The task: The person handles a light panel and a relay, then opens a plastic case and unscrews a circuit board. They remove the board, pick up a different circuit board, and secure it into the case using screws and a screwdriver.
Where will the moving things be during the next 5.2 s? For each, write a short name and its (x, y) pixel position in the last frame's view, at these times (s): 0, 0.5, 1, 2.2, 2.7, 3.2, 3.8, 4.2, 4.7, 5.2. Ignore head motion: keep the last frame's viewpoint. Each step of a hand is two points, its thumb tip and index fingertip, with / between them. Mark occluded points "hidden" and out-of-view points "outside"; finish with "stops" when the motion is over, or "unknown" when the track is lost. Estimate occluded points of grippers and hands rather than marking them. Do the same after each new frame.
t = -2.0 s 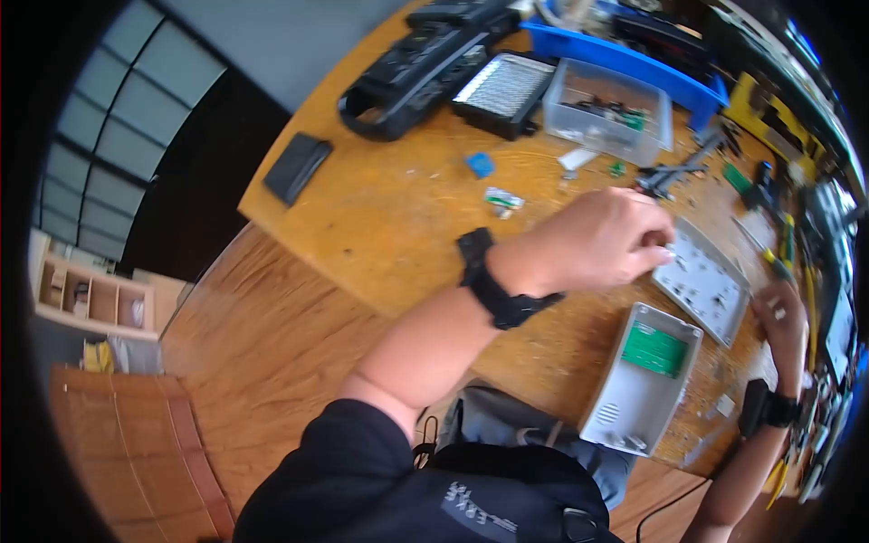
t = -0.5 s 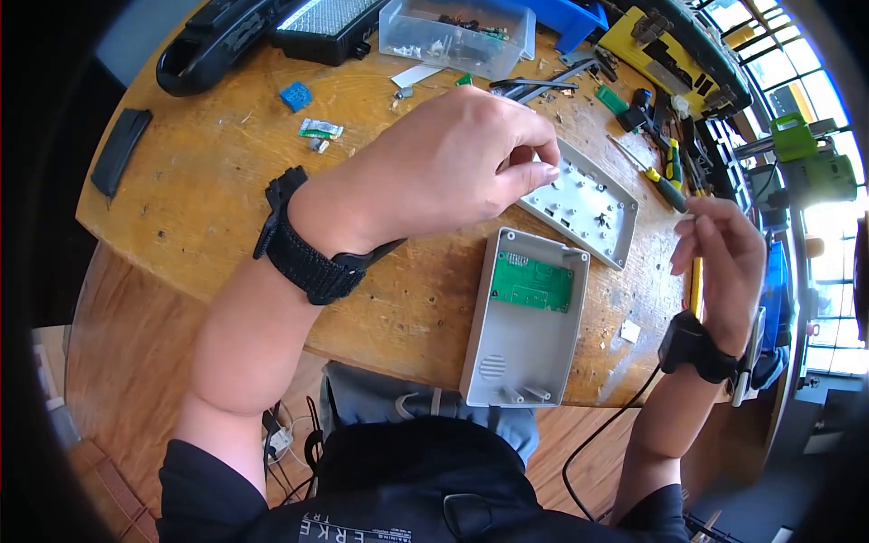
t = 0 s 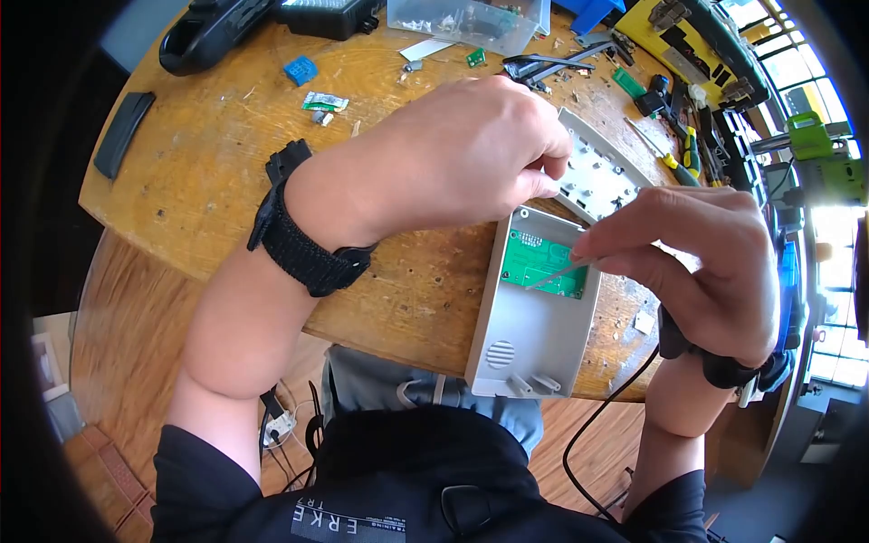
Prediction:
L-shaped metal hex key: (570, 269) (550, 245) (546, 247) (540, 280) (545, 283) (545, 290) (539, 280) stops
left hand: (544, 177)/(543, 161) (522, 207)/(522, 182) (538, 206)/(543, 172) (528, 210)/(510, 194) (526, 206)/(512, 193) (526, 211)/(511, 196) (512, 202)/(511, 189) (493, 215)/(506, 194) (514, 210)/(506, 196) (513, 210)/(496, 194)
right hand: (617, 252)/(602, 248) (588, 231)/(574, 227) (580, 229)/(567, 229) (552, 317)/(548, 277) (567, 340)/(544, 295) (583, 367)/(544, 300) (534, 299)/(526, 262) (537, 278)/(513, 248) (541, 313)/(515, 246) (536, 316)/(510, 269)

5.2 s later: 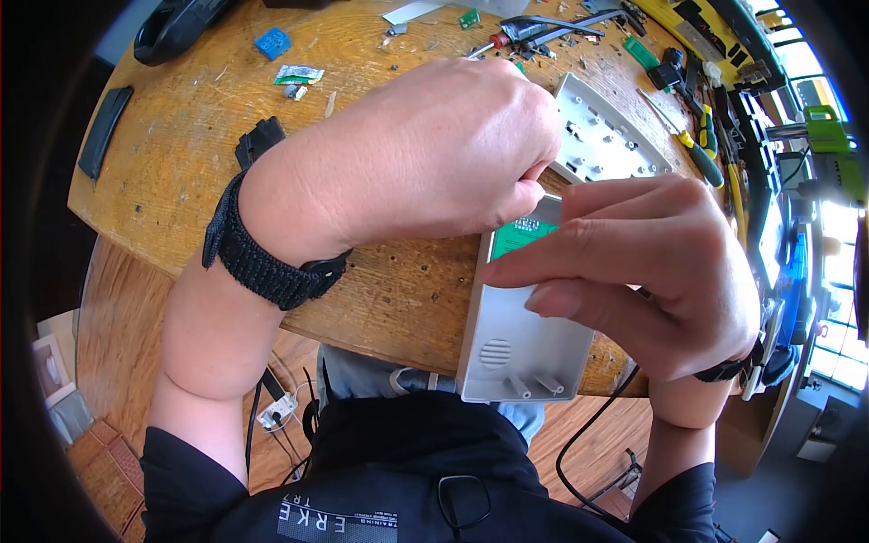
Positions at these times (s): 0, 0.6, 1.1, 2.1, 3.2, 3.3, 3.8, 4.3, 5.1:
L-shaped metal hex key: (534, 278) (532, 274) (553, 259) (540, 277) (541, 277) (542, 275) (537, 275) (523, 282) (527, 285)
right hand: (535, 323)/(503, 265) (571, 330)/(528, 294) (608, 367)/(554, 302) (617, 353)/(561, 312) (619, 358)/(557, 315) (619, 354)/(557, 310) (608, 366)/(550, 313) (556, 391)/(524, 307) (529, 334)/(514, 272)

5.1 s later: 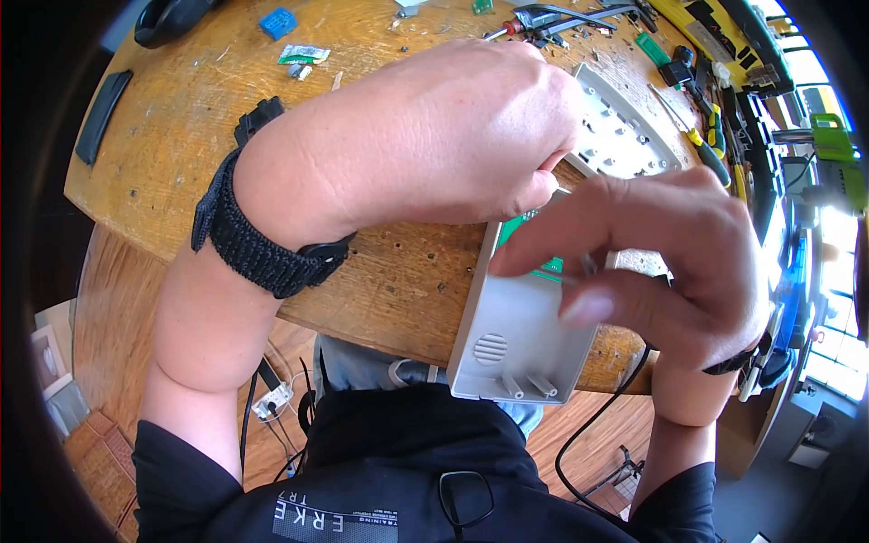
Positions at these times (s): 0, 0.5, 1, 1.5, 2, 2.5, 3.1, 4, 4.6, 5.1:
gray plastic case with green circuit board: (528, 296) (529, 296) (532, 296) (532, 293) (536, 300) (552, 295) (555, 294) (559, 293) (560, 293) (566, 297)
L-shaped metal hex key: (550, 276) (537, 265) (546, 279) (555, 291) (609, 288) (652, 286) (653, 296) hidden hidden (761, 174)
left hand: (518, 188)/(508, 149) (515, 185)/(513, 150) (509, 189)/(501, 152) (521, 170)/(500, 155) (520, 178)/(507, 154) (531, 176)/(515, 158) (527, 191)/(537, 168) (531, 193)/(541, 173) (532, 197)/(544, 174) (542, 200)/(547, 177)
right hand: (553, 327)/(534, 261) (553, 293)/(538, 238) (598, 285)/(541, 255) (605, 399)/(567, 332) (532, 307)/(563, 274) (667, 332)/(677, 309) (650, 352)/(675, 320) (655, 254)/(669, 248) (666, 253)/(681, 242) (796, 203)/(777, 206)

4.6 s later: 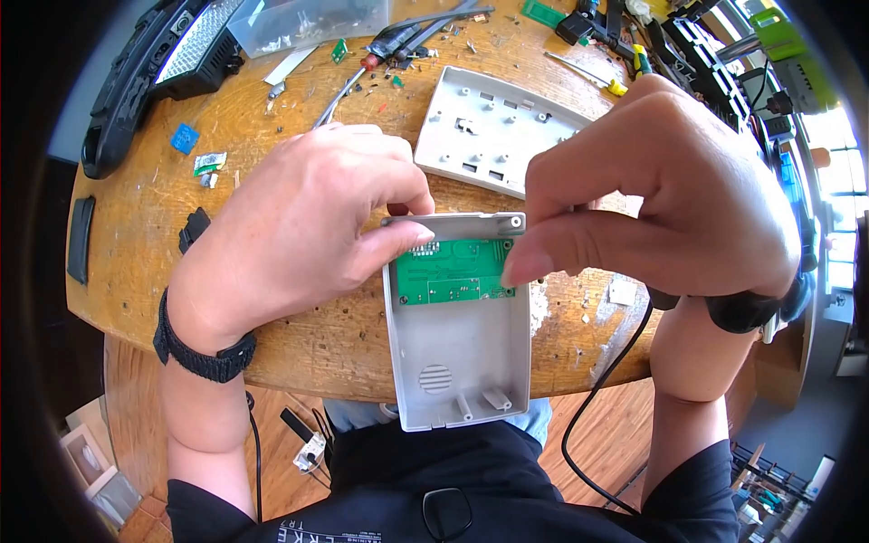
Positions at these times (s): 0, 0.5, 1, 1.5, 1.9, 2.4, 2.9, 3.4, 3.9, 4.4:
gray plastic case with green circuit board: (458, 320) (459, 325) (453, 324) (436, 325) (432, 330) (432, 334) (424, 337) (428, 336) (434, 334) (435, 334)
L-shaped metal hex key: hidden (670, 102) (643, 103) (455, 314) (403, 310) (386, 324) (377, 333) (362, 341) (394, 335) (405, 306)
left hand: (405, 234)/(404, 210) (411, 236)/(404, 213) (412, 232)/(397, 211) (405, 225)/(376, 213) (404, 207)/(381, 193) (402, 214)/(379, 200) (397, 209)/(374, 199) (405, 236)/(377, 201) (393, 213)/(381, 198) (402, 221)/(377, 202)
right hand: (529, 261)/(562, 235) (731, 120)/(711, 134) (692, 110)/(669, 121) (494, 390)/(529, 318) (429, 355)/(481, 316) (389, 368)/(463, 317) (398, 416)/(416, 357) (335, 305)/(371, 312) (413, 325)/(394, 295) (404, 287)/(485, 328)

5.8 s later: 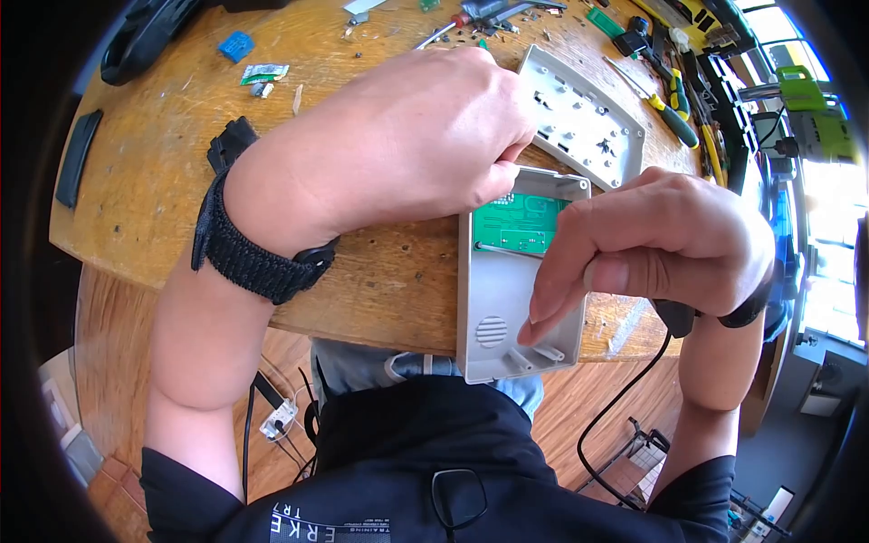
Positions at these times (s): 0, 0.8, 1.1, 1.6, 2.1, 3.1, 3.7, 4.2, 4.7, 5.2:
L-shaped metal hex key: (534, 255) (522, 251) (522, 251) (521, 246) (497, 255) (420, 299) (580, 361) (572, 320) (511, 238) (504, 245)
left hand: (491, 161)/(475, 148) (480, 167)/(484, 142) (480, 176)/(483, 145) (491, 174)/(511, 127) (489, 173)/(479, 148) (504, 158)/(484, 143) (500, 160)/(481, 145) (488, 167)/(469, 153) (492, 168)/(474, 150) (494, 165)/(476, 147)
right hand: (590, 272)/(559, 303) (578, 344)/(542, 283) (523, 319)/(543, 279) (519, 192)/(482, 201) (557, 213)/(510, 213) (372, 384)/(380, 373) (570, 346)/(595, 318) (572, 295)/(574, 274) (552, 267)/(526, 233) (543, 262)/(516, 239)

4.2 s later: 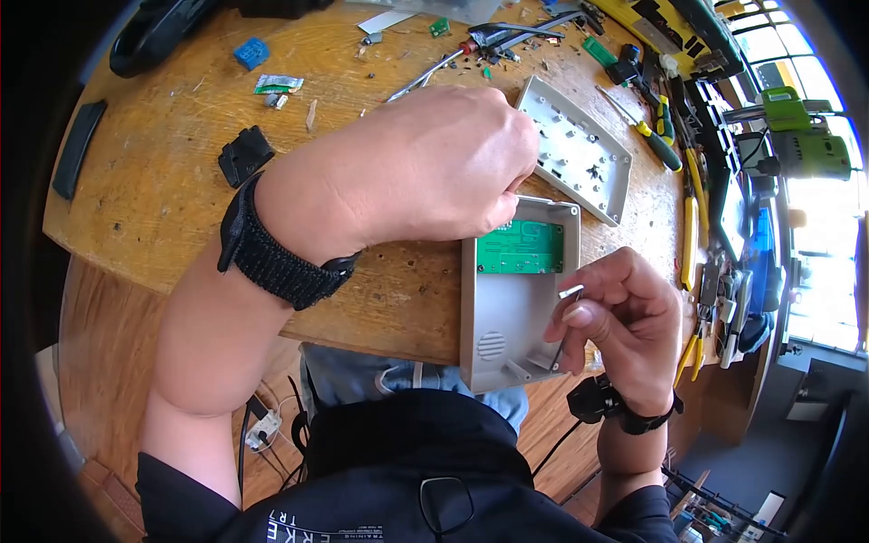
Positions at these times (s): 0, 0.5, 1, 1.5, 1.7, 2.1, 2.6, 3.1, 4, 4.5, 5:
L-shaped metal hex key: (565, 330) (510, 256) (503, 263) (542, 252) (537, 215) (537, 216) (527, 271) (515, 324) (535, 251) (525, 257) (541, 251)
left hand: (491, 191)/(474, 177) (494, 192)/(478, 174) (496, 189)/(480, 172) (499, 186)/(484, 171) (497, 183)/(484, 168) (496, 183)/(484, 168) (502, 188)/(484, 169) (503, 185)/(485, 170) (499, 187)/(481, 168) (497, 187)/(480, 172) (513, 201)/(495, 183)
right hand: (565, 307)/(566, 289) (546, 283)/(524, 253) (538, 278)/(515, 257) (540, 277)/(520, 257) (533, 271)/(510, 247) (525, 274)/(514, 252) (533, 285)/(527, 268) (500, 291)/(516, 291) (579, 238)/(573, 215) (563, 254)/(546, 238) (527, 327)/(540, 284)

